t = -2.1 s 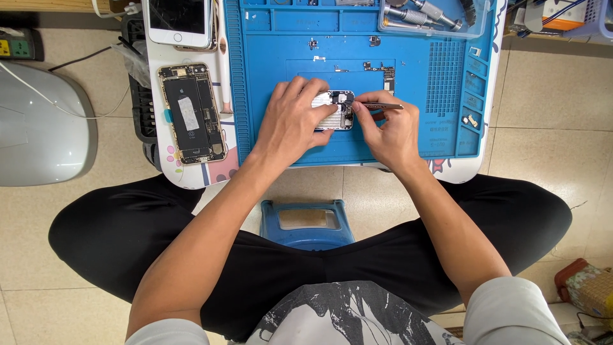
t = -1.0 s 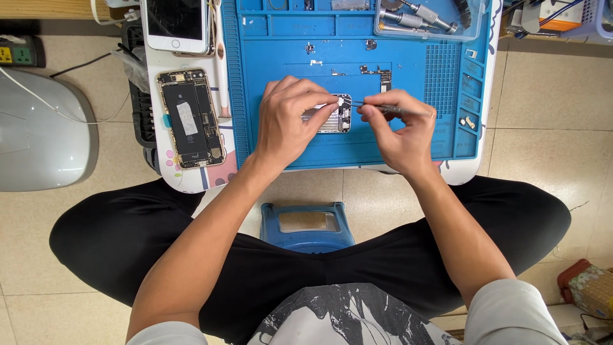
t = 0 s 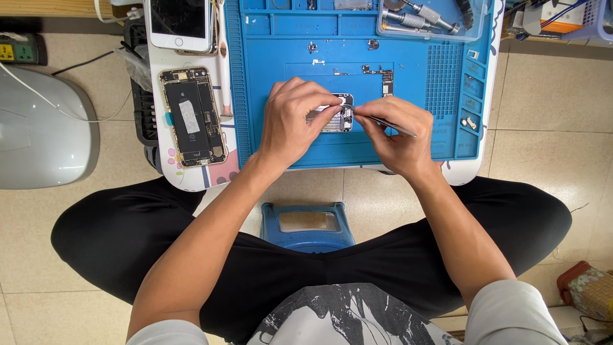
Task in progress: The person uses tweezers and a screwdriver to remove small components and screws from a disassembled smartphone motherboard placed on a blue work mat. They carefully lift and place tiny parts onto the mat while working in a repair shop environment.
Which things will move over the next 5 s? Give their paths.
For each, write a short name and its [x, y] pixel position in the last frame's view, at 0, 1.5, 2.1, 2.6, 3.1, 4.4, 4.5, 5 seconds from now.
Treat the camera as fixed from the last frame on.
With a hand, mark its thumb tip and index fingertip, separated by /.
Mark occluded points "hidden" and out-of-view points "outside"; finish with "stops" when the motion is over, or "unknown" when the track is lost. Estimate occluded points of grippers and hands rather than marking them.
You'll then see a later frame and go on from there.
curved metal tweezers: [385, 123] [453, 88] [444, 84] [442, 84] [431, 99] [452, 84] [453, 83] [448, 85]
left hand: [337, 106]/[339, 104] [330, 118]/[335, 97] [332, 118]/[336, 97] [333, 118]/[337, 96] [334, 116]/[331, 106] [330, 111]/[329, 105] stops
right hand: [358, 110]/[352, 113] [434, 79]/[433, 75] [426, 73]/[425, 68] [425, 73]/[424, 68] [404, 87]/[406, 85] [437, 71]/[434, 71] [439, 72]/[437, 70] [434, 72]/[433, 71]

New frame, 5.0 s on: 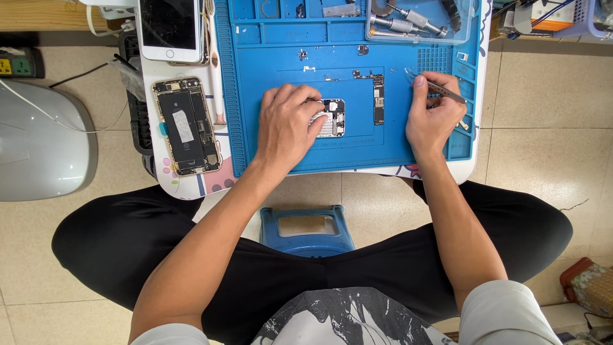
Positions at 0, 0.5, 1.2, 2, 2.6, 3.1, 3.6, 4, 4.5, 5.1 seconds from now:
curved metal tweezers: [438, 87] [429, 86] [430, 89] [420, 121] [409, 126] stops
left hand: [323, 117]/[321, 111] [322, 117]/[321, 111] [323, 117]/[321, 111] [322, 112]/[320, 114] [319, 112]/[320, 110] [330, 133]/[329, 99] [330, 145]/[329, 100] [334, 144]/[330, 98] [333, 140]/[331, 94] [342, 143]/[335, 93]
right hand: [423, 75]/[422, 74] [415, 76]/[413, 75] [416, 78]/[416, 77] [413, 121]/[411, 110] [419, 125]/[410, 114] [440, 114]/[440, 104] [523, 115]/[490, 127] [479, 75]/[460, 90] [494, 78]/[496, 70] [440, 22]/[442, 18]

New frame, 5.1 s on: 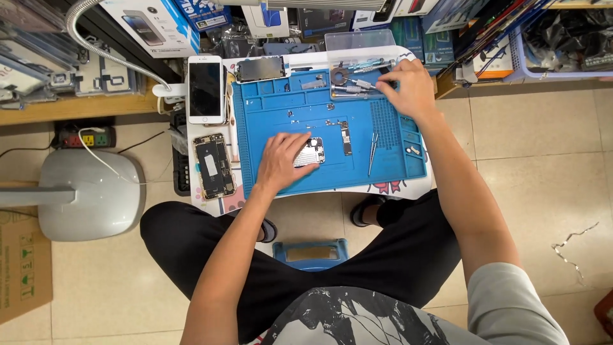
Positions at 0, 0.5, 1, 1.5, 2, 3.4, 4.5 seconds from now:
silver precision screwdriver: [366, 84] [384, 73] [500, 117] [509, 117] [497, 114] [496, 124] [496, 128]
left hand: [319, 166]/[310, 132] [318, 165]/[308, 133] [315, 164]/[306, 131] [316, 165]/[308, 132] [303, 158]/[293, 136] [116, 134]/[125, 165] [155, 161]/[155, 171]
right hand: [376, 82]/[379, 80] [390, 73]/[392, 72] [528, 100]/[507, 111] [504, 101]/[492, 116] [492, 104]/[477, 116] [490, 111]/[470, 130] [494, 116]/[472, 130]

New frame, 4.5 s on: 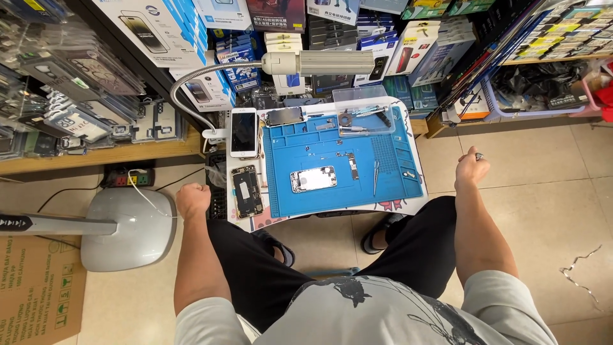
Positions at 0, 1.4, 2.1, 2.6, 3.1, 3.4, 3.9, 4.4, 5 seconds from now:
silver precision screwdriver: [476, 157] [460, 147] [455, 137] [465, 140] [423, 135] [376, 155] [343, 165] [344, 155] [346, 157]
left hand: [201, 189]/[202, 196] [217, 166]/[210, 177] [227, 169]/[221, 170] [215, 167]/[214, 178] [240, 160]/[230, 169] [326, 200]/[321, 178] [325, 191]/[323, 175] [322, 188]/[323, 175] [320, 185]/[321, 172]
right hand: [473, 148]/[457, 160] [451, 137]/[449, 143] [451, 128]/[449, 138] [465, 131]/[453, 137] [425, 126]/[412, 131] [358, 155]/[359, 156] [331, 167]/[334, 168] [333, 156]/[335, 161] [334, 160]/[338, 161]

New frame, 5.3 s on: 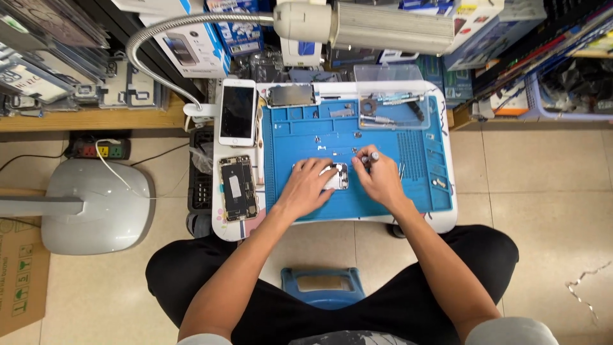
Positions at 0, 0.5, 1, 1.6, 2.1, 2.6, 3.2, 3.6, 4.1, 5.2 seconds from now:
silver precision screwdriver: [369, 158] [362, 165] [359, 167] [353, 170] [350, 170] [347, 166] [347, 168] [347, 166] [345, 165] [342, 165]
right hand: [354, 160]/[359, 160] [349, 167]/[352, 167] [346, 171]/[349, 168] [342, 172]/[346, 170] [341, 172]/[344, 161] [342, 165]/[342, 164] [342, 165]/[347, 165] [344, 164]/[345, 163] [346, 165]/[344, 161] [340, 165]/[340, 162]

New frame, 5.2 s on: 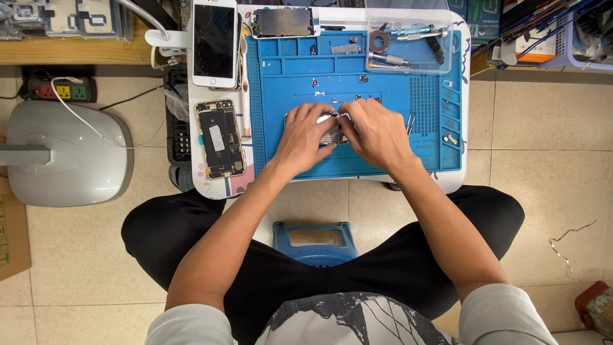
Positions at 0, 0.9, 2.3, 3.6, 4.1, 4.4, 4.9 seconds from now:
curved metal tweezers: [410, 126] [410, 126] [410, 126] [407, 139] [404, 123] [397, 127] [388, 125]
silver precision screwdriver: [344, 116] [349, 119] [429, 57] [410, 57] stops
left hand: [332, 146]/[336, 127] [332, 147]/[338, 123] [338, 122]/[338, 118] stops
right hand: [342, 116]/[342, 112] [343, 120]/[343, 111] [420, 58]/[428, 52] [406, 130]/[409, 119] [417, 106]/[403, 102] [395, 118]/[400, 96] [374, 119]/[368, 115]

